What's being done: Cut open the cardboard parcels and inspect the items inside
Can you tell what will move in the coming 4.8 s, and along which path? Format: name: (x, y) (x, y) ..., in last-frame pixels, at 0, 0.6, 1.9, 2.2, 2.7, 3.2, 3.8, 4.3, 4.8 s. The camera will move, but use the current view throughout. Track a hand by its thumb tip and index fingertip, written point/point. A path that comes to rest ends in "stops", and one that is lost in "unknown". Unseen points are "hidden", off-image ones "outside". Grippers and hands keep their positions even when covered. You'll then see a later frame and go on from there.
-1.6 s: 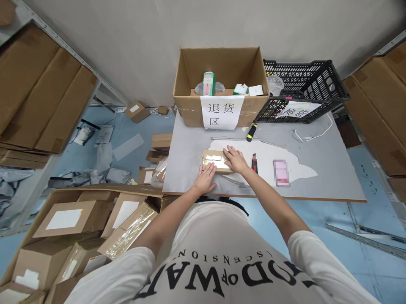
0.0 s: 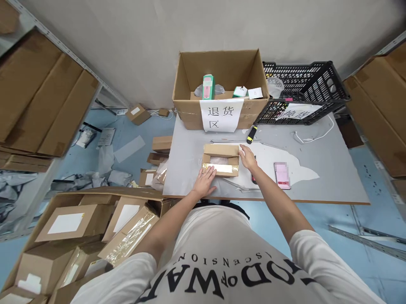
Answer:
left hand: (215, 188)/(218, 170) (214, 185)/(217, 170) (211, 179)/(210, 163) (206, 176)/(206, 158) (205, 173)/(205, 157) (203, 169)/(205, 157) (215, 168)/(201, 151) (203, 159)/(203, 156) (208, 171)/(203, 157)
right hand: (240, 152)/(240, 146) (277, 183)/(282, 179) (246, 167)/(248, 155) (229, 176)/(228, 164) (235, 179)/(227, 175) (234, 173)/(232, 167) (228, 167)/(233, 159) (236, 160)/(237, 158) (246, 168)/(251, 157)

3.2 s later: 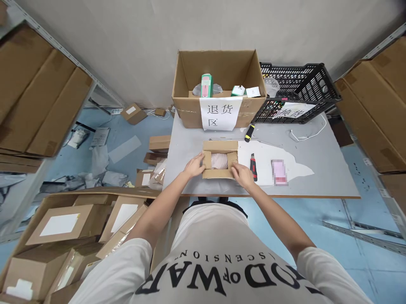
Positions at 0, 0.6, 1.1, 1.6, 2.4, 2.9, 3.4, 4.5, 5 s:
small taped cardboard parcel: (219, 160) (220, 161) (220, 160) (220, 161) (219, 161) (218, 161) (218, 161) (226, 176) (226, 176)
white foam wrapping sheet: (219, 160) (219, 160) (219, 160) (219, 160) hidden hidden (216, 161) (205, 138) (185, 148)
flat peach-colored picture package: hidden hidden hidden hidden hidden hidden hidden (226, 155) (215, 154)
left hand: (203, 166)/(205, 155) (214, 165)/(201, 149) (203, 156)/(203, 153) (208, 168)/(203, 154) (215, 176)/(204, 156) (215, 177)/(204, 156) (215, 177)/(205, 156) (219, 155)/(221, 150) (205, 157)/(209, 154)
right hand: (233, 169)/(231, 164) (227, 164)/(232, 156) (235, 157)/(236, 155) (245, 164)/(249, 154) unknown

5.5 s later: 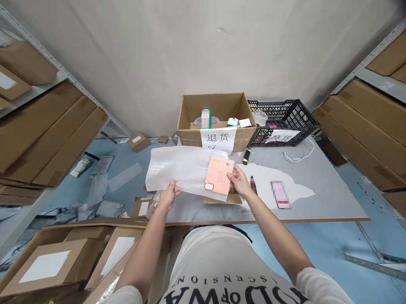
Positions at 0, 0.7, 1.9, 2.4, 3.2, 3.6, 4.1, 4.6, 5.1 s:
white foam wrapping sheet: (178, 169) (173, 176) (167, 191) stops
flat peach-colored picture package: (219, 176) (229, 171) (225, 178) (224, 181) (225, 177) (220, 178) (224, 179) (226, 179) (222, 179)
left hand: (175, 179)/(177, 181) (159, 189)/(160, 186) (211, 177)/(215, 172) (215, 185)/(214, 176) (228, 194)/(227, 183) (216, 187)/(219, 182) (216, 188)/(221, 184) (227, 194)/(226, 181) (217, 189)/(220, 183)
right hand: (227, 173)/(227, 168) (237, 171)/(240, 169) (235, 186)/(235, 185) (234, 187)/(231, 181) (227, 192)/(225, 183) (230, 192)/(232, 180) (235, 190)/(232, 185) (231, 193)/(229, 185) (232, 192)/(236, 177)

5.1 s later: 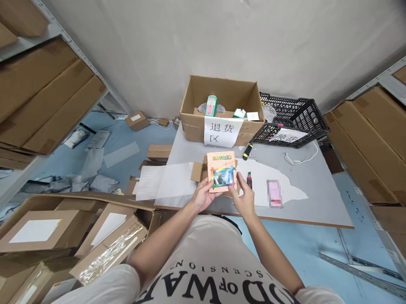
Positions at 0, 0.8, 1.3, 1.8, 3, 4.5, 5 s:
small taped cardboard parcel: (204, 173) (204, 173) (204, 173) (204, 173) (218, 176) (159, 153) (159, 153)
white foam wrapping sheet: (165, 182) (165, 182) (165, 182) (165, 182) (165, 182) (150, 184) (153, 184)
flat peach-colored picture package: (221, 171) (256, 148) (278, 116) hidden hidden hidden hidden
left hand: (215, 181)/(219, 175) (212, 173)/(215, 167) (197, 178)/(194, 175) (190, 183)/(184, 180) (202, 191)/(205, 184) (119, 200)/(111, 195) (30, 298)/(60, 273)
right hand: (230, 187)/(236, 172) (266, 157)/(263, 156) (286, 117)/(285, 116) unknown

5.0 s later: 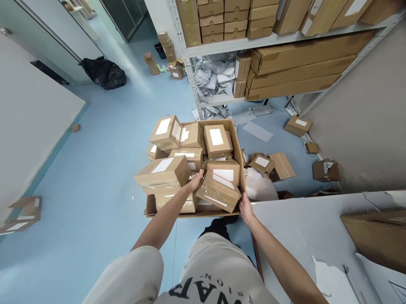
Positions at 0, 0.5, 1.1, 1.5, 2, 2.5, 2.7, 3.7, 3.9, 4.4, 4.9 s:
larger taped parcel with white label: (219, 191) (220, 184) (237, 177) (305, 205) outside outside outside outside outside outside outside
left hand: (200, 170)/(206, 170) (195, 172)/(206, 170) (207, 181)/(215, 165) (265, 197)/(271, 179) (353, 291)/(358, 272) (318, 301)/(314, 281) (303, 299)/(309, 274) (318, 298)/(317, 288) outside/(321, 292) (323, 293)/(312, 284) (305, 279)/(307, 270)
right hand: (245, 193)/(239, 189) (247, 183)/(235, 178) (279, 192)/(265, 174) (366, 262)/(344, 225) outside outside outside outside outside outside outside

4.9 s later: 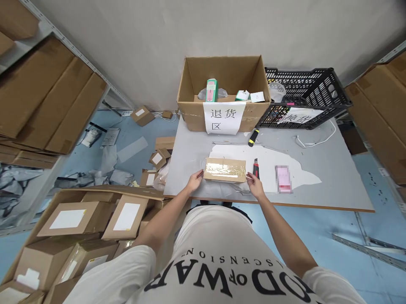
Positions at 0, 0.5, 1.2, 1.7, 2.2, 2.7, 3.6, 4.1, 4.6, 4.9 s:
left hand: (205, 175)/(205, 170) (207, 178)/(210, 175) (209, 171)/(209, 169) (209, 170)/(209, 168) (207, 184)/(208, 177) (206, 175)/(208, 174) (209, 164)/(207, 171) (206, 163)/(205, 169) (225, 183)/(220, 159) (225, 182)/(218, 158)
right hand: (246, 178)/(246, 172) (242, 182)/(240, 179) (243, 169)/(242, 175) (243, 169)/(242, 173) (240, 188)/(241, 178) (243, 178)/(241, 175) (241, 166)/(243, 173) (253, 166)/(251, 170) (250, 176)/(256, 171) (254, 175)/(258, 169)

